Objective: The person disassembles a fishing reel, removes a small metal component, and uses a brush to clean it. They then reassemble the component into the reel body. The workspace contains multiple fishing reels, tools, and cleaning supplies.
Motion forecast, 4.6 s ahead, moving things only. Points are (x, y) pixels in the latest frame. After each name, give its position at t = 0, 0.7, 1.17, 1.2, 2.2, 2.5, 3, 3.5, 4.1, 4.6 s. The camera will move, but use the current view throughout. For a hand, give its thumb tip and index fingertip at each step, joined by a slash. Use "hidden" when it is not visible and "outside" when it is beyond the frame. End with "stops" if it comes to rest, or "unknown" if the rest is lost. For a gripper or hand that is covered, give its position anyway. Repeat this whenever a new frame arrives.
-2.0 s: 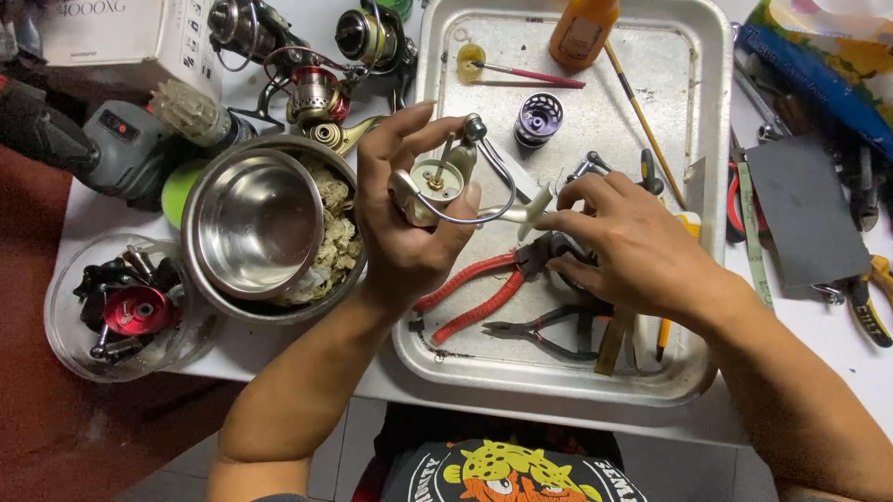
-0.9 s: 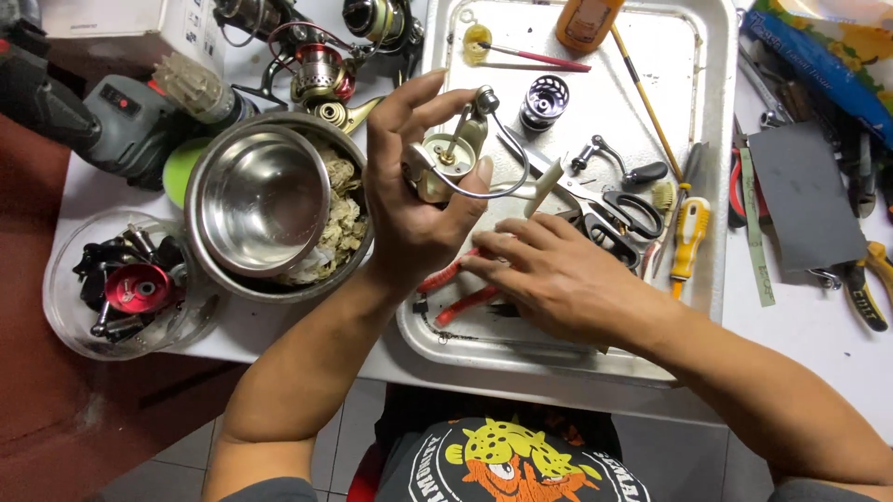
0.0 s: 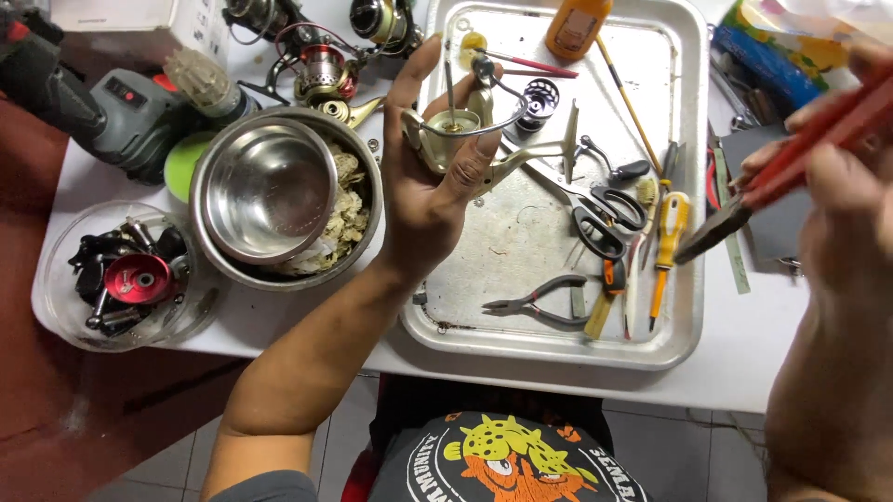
silver spinning reel body: (460, 137) (465, 139) (455, 131) (452, 131) (446, 135) (480, 157) (488, 182) (492, 188) (497, 155) (497, 155)
red-handled pliers: (795, 165) (773, 170) (749, 165) (750, 160) (753, 188) stops
tiny metal reel component: hidden hidden hidden hidden hidden (612, 178) (630, 177) (623, 189) (596, 231) (587, 233)
left hand: (488, 141)/(432, 54) (493, 147)/(460, 67) (482, 138)/(455, 63) (481, 138)/(454, 62) (472, 143)/(437, 62) (505, 162)/(487, 108) (501, 178)/(493, 132) (503, 184)/(495, 128) (598, 247)/(598, 218) (585, 237)/(587, 223)
right hand: (817, 155)/(845, 55) (739, 164)/(786, 159) (725, 157)/(791, 124) (724, 154)/(795, 116) (529, 209)/(519, 181) (614, 181)/(619, 175) (635, 176)/(635, 180) (630, 190)/(630, 191) (598, 236)/(602, 251) (602, 235)/(583, 230)

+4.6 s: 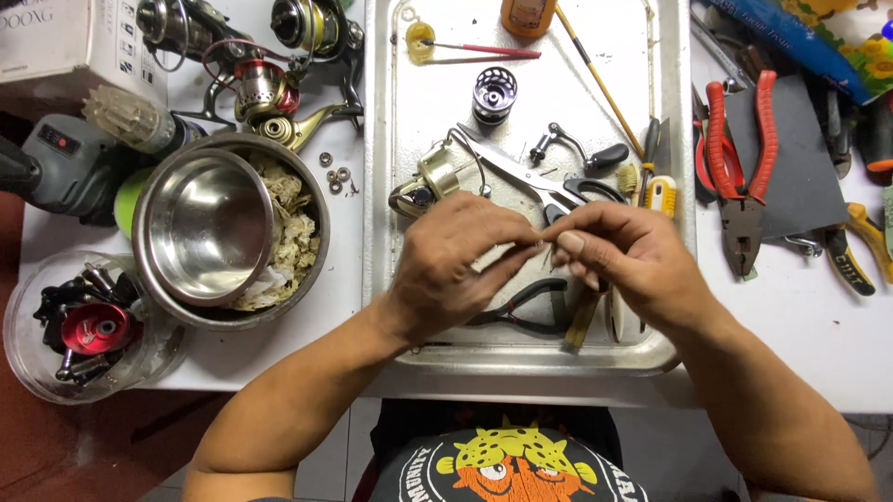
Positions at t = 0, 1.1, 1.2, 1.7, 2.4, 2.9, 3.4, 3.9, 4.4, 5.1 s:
tiny metal reel component: (547, 243) (491, 191) (494, 189) (492, 184) (496, 197) (510, 226) (514, 213) (511, 207) (521, 208) (526, 221)
thin metal wire: hidden hidden hidden (536, 172) (540, 181) (541, 234) (526, 222) (547, 186) (531, 249) hidden
black-handled scissors: (544, 187) (544, 187) (549, 193) (522, 218) (522, 236) stops
left hand: (542, 250)/(540, 237) (485, 201)/(487, 200) (486, 201)/(489, 196) (484, 193)/(487, 190) (488, 202)/(491, 203) (499, 235)/(509, 229) (506, 220)/(511, 218) (503, 211)/(505, 210) (511, 210)/(516, 206) (517, 221)/(514, 222)
right hand: (566, 242)/(548, 236) (589, 213)/(600, 173) (567, 231)/(575, 180) (558, 183)/(556, 167) (562, 196)/(556, 190) (555, 239)/(556, 243) (509, 229)/(505, 214) (554, 205)/(544, 203) (529, 266)/(533, 272) (546, 227)/(548, 233)

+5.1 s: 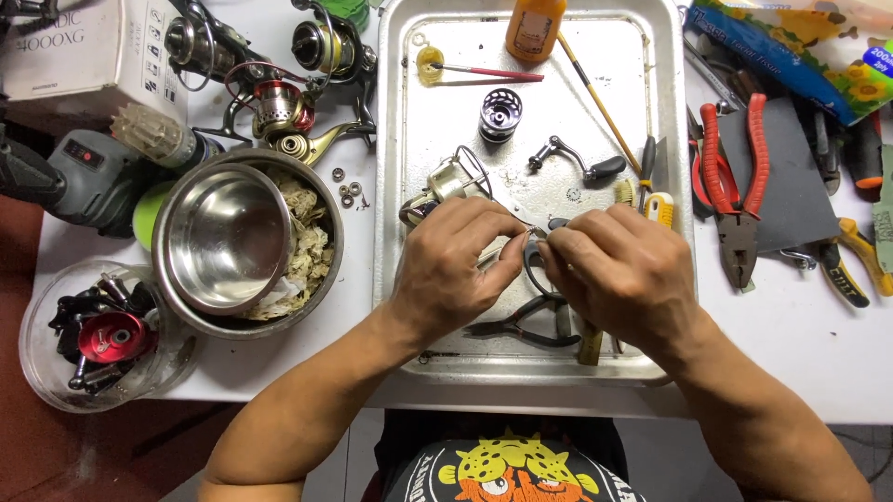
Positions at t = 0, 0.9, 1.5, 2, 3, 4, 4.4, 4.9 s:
tiny metal reel component: (533, 233) (529, 247) (528, 242) (526, 244) (530, 247) (533, 260) stops
thin metal wire: hidden hidden hidden hidden (537, 254) (539, 266) stops
left hand: (525, 233)/(521, 234) (519, 251)/(510, 263) (520, 243)/(514, 251) (524, 246)/(509, 263) (522, 250)/(520, 259) (525, 265)/(523, 271) (529, 266)/(524, 275) (531, 270)/(530, 270)
right hand: (552, 239)/(554, 244) (541, 253)/(540, 253) (546, 250)/(539, 253) (529, 258)/(526, 258) (537, 254)/(536, 262) (535, 278)/(552, 253) (548, 266)/(536, 278) (542, 264)/(546, 269)

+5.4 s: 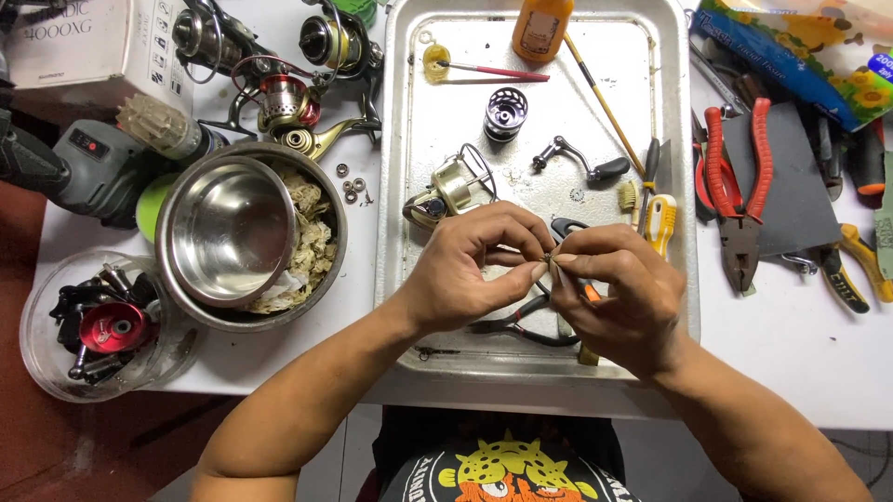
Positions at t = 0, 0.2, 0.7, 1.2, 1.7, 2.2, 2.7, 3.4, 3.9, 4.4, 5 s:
tiny metal reel component: (547, 259) (543, 256) (542, 254) (540, 254) (537, 267) (537, 284) (535, 283) (539, 297) (536, 266) (545, 275) (537, 260)
thin metal wire: (553, 268) (550, 266) (547, 261) (550, 263) hidden hidden hidden (546, 302) (542, 281) (549, 286) hidden
left hand: (540, 268)/(539, 262) (539, 265)/(535, 262) (538, 261)/(534, 262) (533, 259)/(532, 259) (534, 273)/(531, 270) (535, 287)/(531, 284) (529, 285)/(526, 282) (531, 303)/(525, 300) (530, 268)/(527, 270) (537, 279)/(540, 276) (529, 268)/(529, 265)
right hand: (553, 256)/(561, 265) (549, 257)/(557, 259) (542, 249)/(556, 255) (561, 255)/(558, 251) (543, 264)/(542, 256) (550, 292)/(548, 283) (541, 290)/(537, 284) (557, 294)/(542, 299) (546, 269)/(541, 270) (558, 278)/(549, 278) (549, 279)/(566, 259)

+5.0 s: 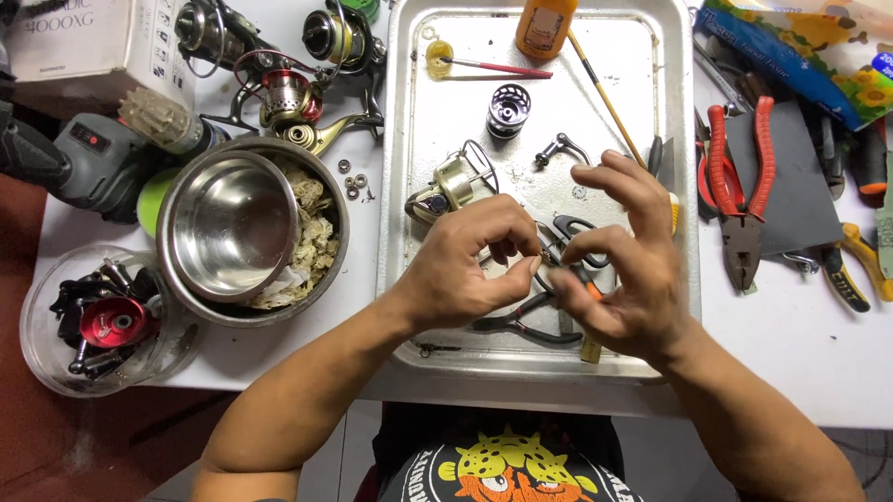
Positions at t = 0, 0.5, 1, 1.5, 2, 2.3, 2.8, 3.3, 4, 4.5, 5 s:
tiny metal reel component: (540, 257) (542, 256) (542, 263) (547, 272) (548, 269) (545, 262) (544, 261) (552, 286) (549, 282) (542, 266) (544, 257)
thin metal wire: hidden hidden hidden (556, 291) (556, 288) (546, 282) (545, 278) (558, 296) (561, 309) (563, 271) (552, 274)
left hand: (531, 264)/(532, 261) (531, 265)/(535, 259) (536, 265)/(541, 264) (545, 272)/(546, 272) (546, 272)/(550, 269) (540, 265)/(544, 265) (540, 264)/(544, 264) (548, 291)/(554, 288) (543, 282)/(550, 279) (540, 271)/(544, 268) (539, 262)/(543, 259)
right hand: (553, 275)/(569, 256) (560, 299)/(568, 292) (561, 330)/(564, 279) (553, 270)/(552, 273) (555, 270)/(556, 271) (549, 302)/(559, 295) (546, 304)/(559, 309) (571, 289)/(550, 273) (572, 261)/(563, 270) (612, 257)/(600, 227) (557, 284)/(559, 290)

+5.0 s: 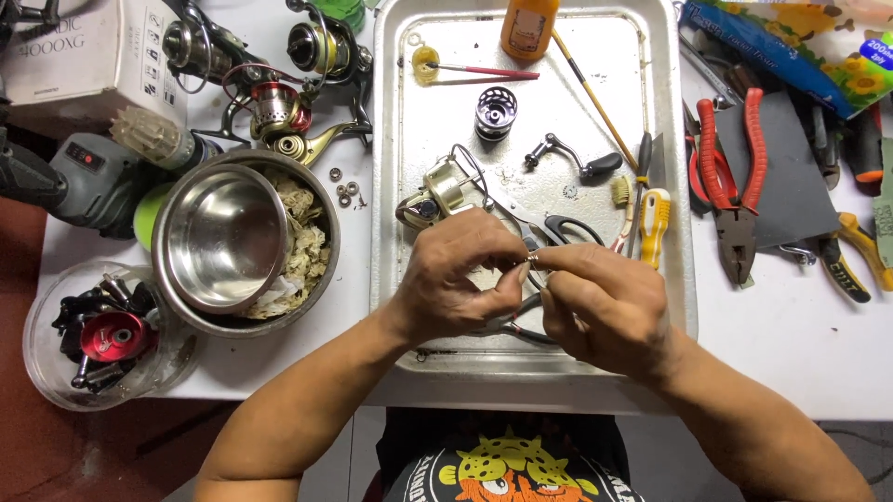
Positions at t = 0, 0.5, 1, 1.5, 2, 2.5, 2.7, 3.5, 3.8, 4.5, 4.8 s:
tiny metal reel component: (532, 259) (528, 267) (538, 280) (533, 262) (529, 260) (539, 284) (536, 280) (524, 247) (535, 276) (543, 289) (541, 294)
thin metal wire: (540, 276) (545, 287) (551, 300) (548, 276) (538, 284) (550, 298) (547, 274) (532, 275) (553, 290) (551, 324) (547, 299)
left hand: (528, 265)/(531, 262) (526, 273)/(531, 269) (537, 286)/(540, 280) (529, 270)/(530, 267) (525, 265)/(529, 264) (537, 287)/(542, 285) (535, 283)/(536, 280) (519, 254)/(527, 256) (533, 280)/(537, 280) (543, 292)/(543, 289) (540, 295)/(540, 292)
right hand: (544, 286)/(548, 292) (616, 291)/(565, 286) (559, 265)/(544, 277) (537, 321)/(557, 270) (539, 325)/(542, 310) (556, 258)/(540, 270) (566, 233)/(555, 246) (528, 318)/(528, 322) (596, 259)/(565, 255) (551, 282)/(541, 282) (557, 263)/(550, 264)

